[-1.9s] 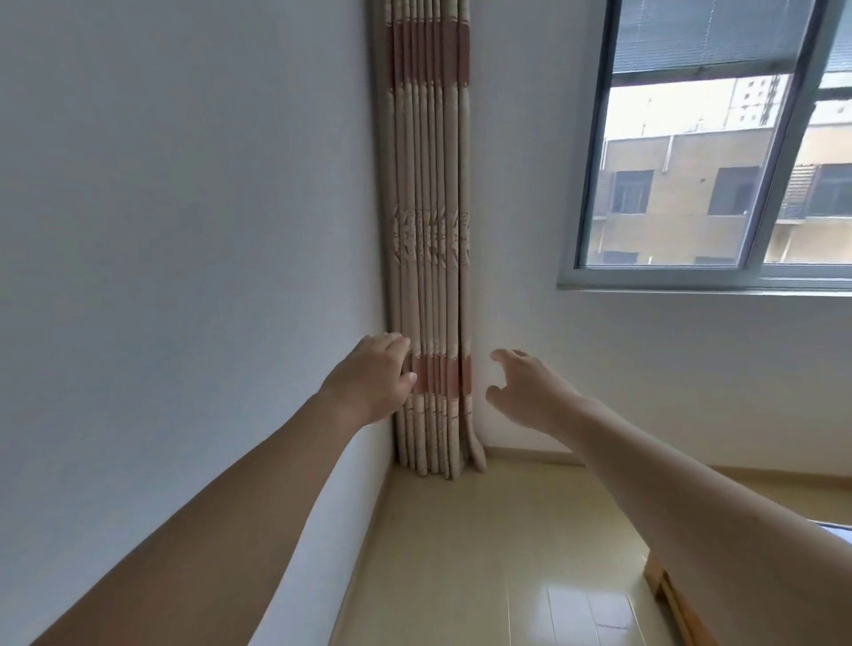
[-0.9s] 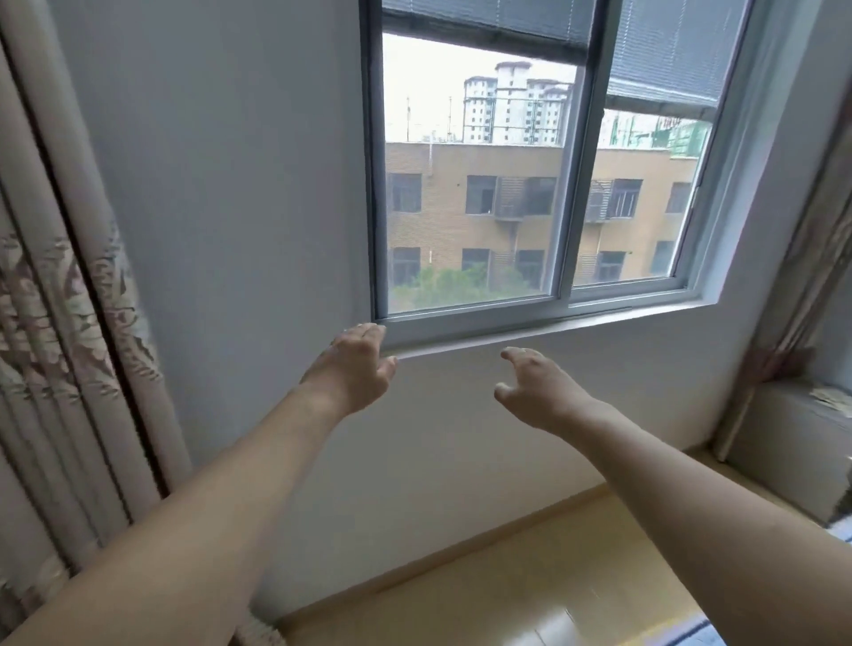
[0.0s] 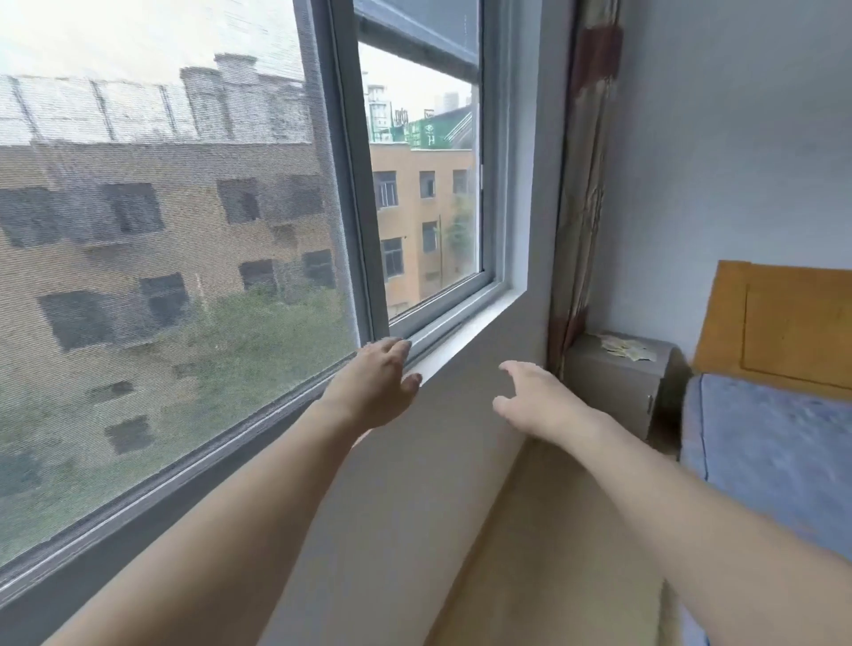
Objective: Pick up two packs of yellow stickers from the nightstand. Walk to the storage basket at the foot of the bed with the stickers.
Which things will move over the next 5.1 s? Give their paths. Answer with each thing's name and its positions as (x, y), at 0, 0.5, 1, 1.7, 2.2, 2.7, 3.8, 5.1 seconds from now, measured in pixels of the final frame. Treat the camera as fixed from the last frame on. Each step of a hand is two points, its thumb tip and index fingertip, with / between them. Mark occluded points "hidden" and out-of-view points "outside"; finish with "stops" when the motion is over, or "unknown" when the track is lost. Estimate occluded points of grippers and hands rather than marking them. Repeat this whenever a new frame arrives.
yellow sticker pack: hidden hidden hidden hidden (593, 328) (593, 328) (599, 326) (764, 241)
yellow sticker pack: hidden hidden hidden (635, 343) (635, 343) (635, 343) (636, 347) (776, 259)
left hand: (418, 372)/(408, 340) (507, 301)/(504, 290) (587, 265)/(584, 265) (609, 266)/(606, 269) (616, 276)/(614, 280) (607, 313)/(601, 317) (602, 330)/(591, 330) (764, 239)/(771, 240)
right hand: (498, 396)/(502, 362) (551, 317)/(558, 302) (638, 278)/(646, 271) (648, 263)/(656, 258) (649, 274)/(651, 277) (639, 310)/(640, 307) (639, 346)/(644, 351) (784, 258)/(791, 260)

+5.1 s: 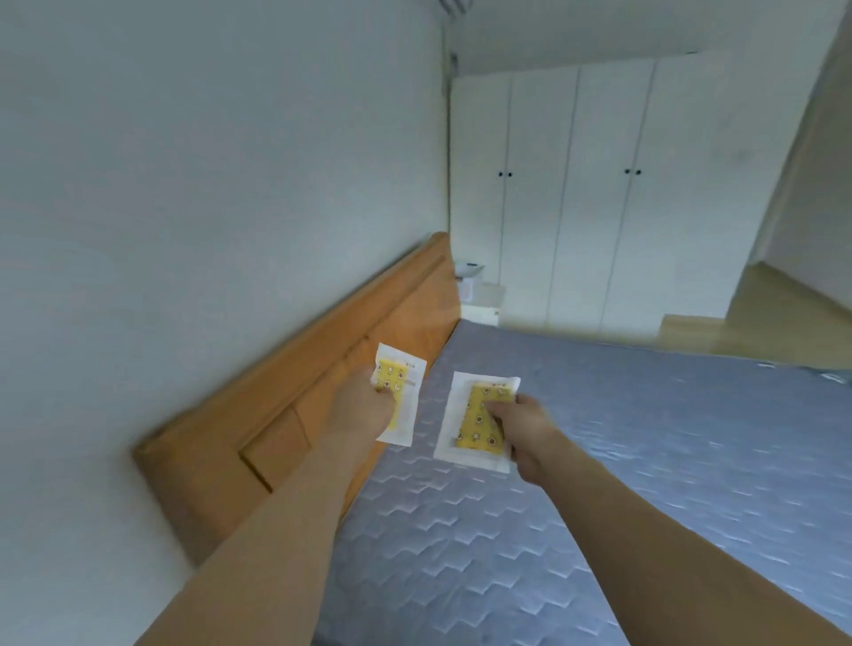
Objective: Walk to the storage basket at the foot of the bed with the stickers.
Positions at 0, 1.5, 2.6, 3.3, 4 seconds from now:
yellow sticker pack: (395, 393) hidden outside outside outside
yellow sticker pack: (478, 420) hidden outside outside outside

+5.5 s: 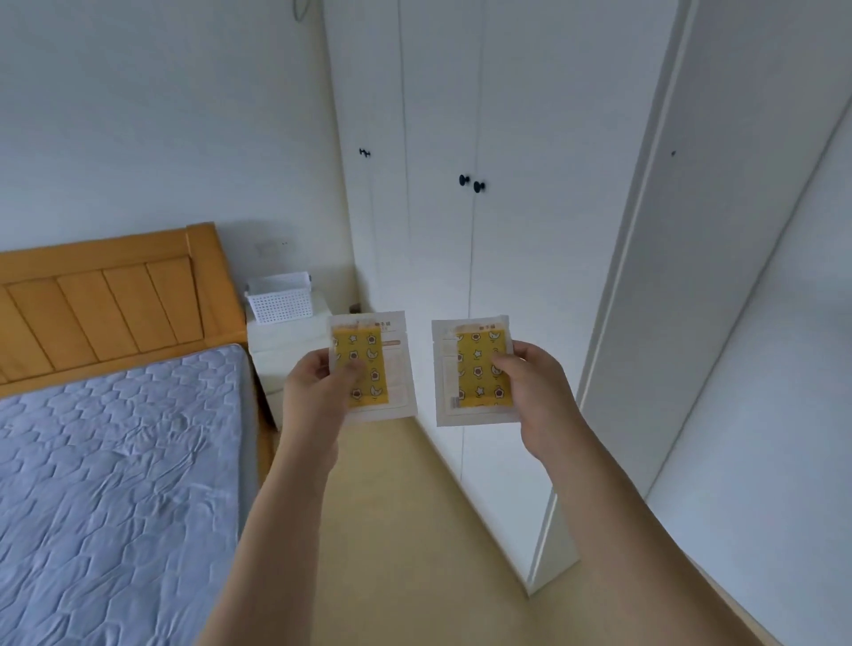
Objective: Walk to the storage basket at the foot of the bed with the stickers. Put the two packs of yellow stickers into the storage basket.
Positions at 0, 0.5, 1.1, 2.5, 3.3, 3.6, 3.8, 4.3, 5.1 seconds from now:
yellow sticker pack: (369, 366) (338, 248) (252, 211) (263, 264) (274, 296) (279, 298) stops
yellow sticker pack: (475, 369) (404, 272) (314, 230) (303, 285) (307, 322) stops
left hand: (360, 360)/(357, 350) (332, 248)/(329, 244) (247, 212)/(246, 212) (257, 265)/(255, 264) (270, 296)/(270, 295) (275, 299)/(275, 298) (281, 300)/(279, 300) (280, 302)/(277, 301) (274, 282)/(272, 284)
right hand: (496, 358)/(487, 347) (414, 246)/(407, 240) (313, 211)/(308, 206) (300, 262)/(297, 261) (303, 298)/(302, 293) (303, 297)/(301, 293) (305, 298)/(305, 293) (301, 300)/(302, 294) (293, 282)/(292, 282)

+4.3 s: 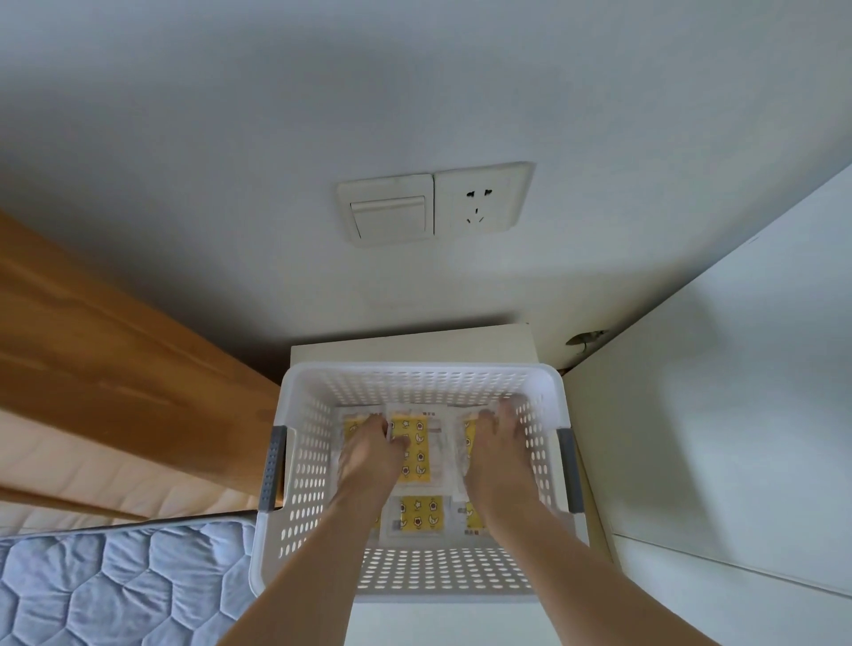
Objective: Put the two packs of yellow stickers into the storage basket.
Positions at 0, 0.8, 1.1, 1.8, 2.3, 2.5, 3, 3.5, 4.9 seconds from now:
left hand: (402, 433)/(391, 442) (392, 427)/(379, 409) (213, 529)/(165, 446) unknown
right hand: (482, 455)/(484, 410) (483, 472)/(470, 424) (395, 497)/(377, 423) unknown

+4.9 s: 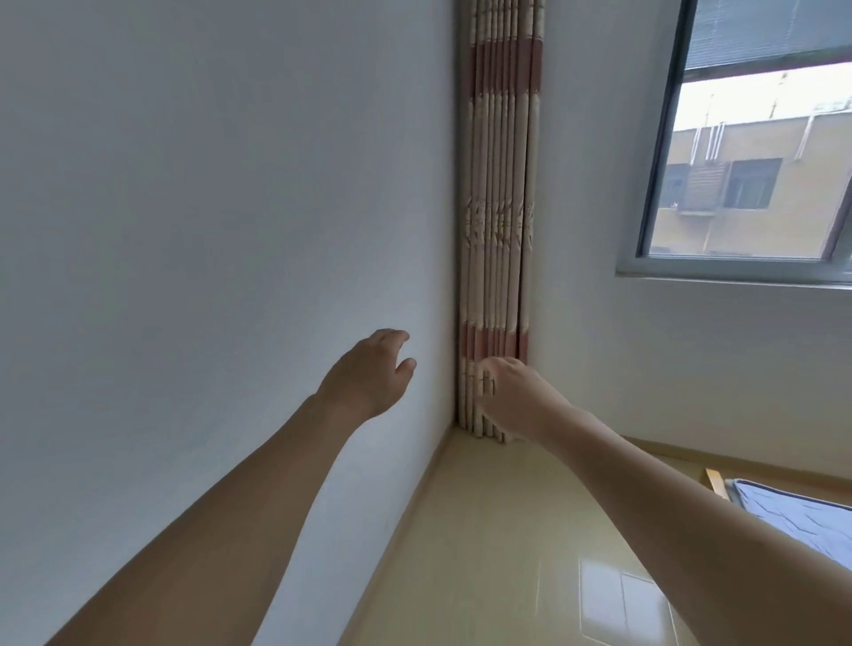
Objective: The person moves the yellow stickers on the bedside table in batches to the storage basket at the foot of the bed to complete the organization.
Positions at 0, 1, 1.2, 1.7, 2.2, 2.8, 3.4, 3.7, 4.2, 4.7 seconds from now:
left hand: (410, 356)/(405, 332) (570, 241)/(569, 233) (597, 237)/(598, 229) (696, 232)/(703, 227) (819, 222)/(829, 219) outside outside outside outside outside
right hand: (487, 396)/(482, 370) (602, 261)/(606, 253) (622, 257)/(629, 249) (712, 249)/(724, 245) (842, 241)/outside outside outside outside outside outside

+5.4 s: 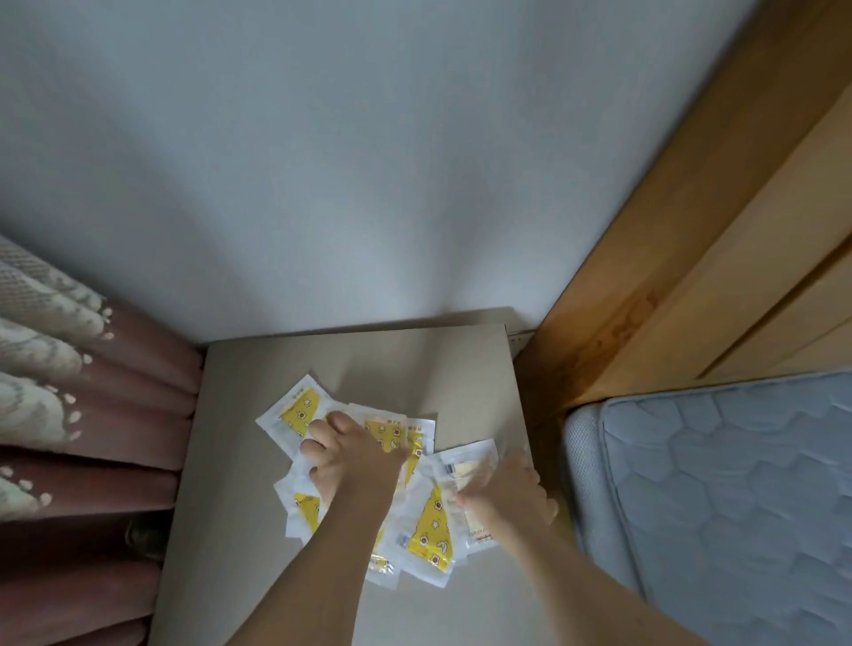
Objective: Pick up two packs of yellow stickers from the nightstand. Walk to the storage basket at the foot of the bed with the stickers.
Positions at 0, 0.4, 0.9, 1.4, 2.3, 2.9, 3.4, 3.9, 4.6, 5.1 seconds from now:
yellow sticker pack: (381, 440) (376, 438) (376, 425) (445, 355) hidden hidden hidden hidden hidden hidden
yellow sticker pack: (470, 490) (477, 485) (487, 469) (663, 458) hidden hidden hidden hidden hidden hidden
left hand: (411, 441)/(331, 423) (387, 445)/(339, 424) (375, 444)/(356, 438) (451, 394)/(447, 401) unknown
right hand: (460, 483)/(513, 456) (501, 476)/(493, 472) (516, 453)/(509, 454) (732, 446)/(678, 446) unknown

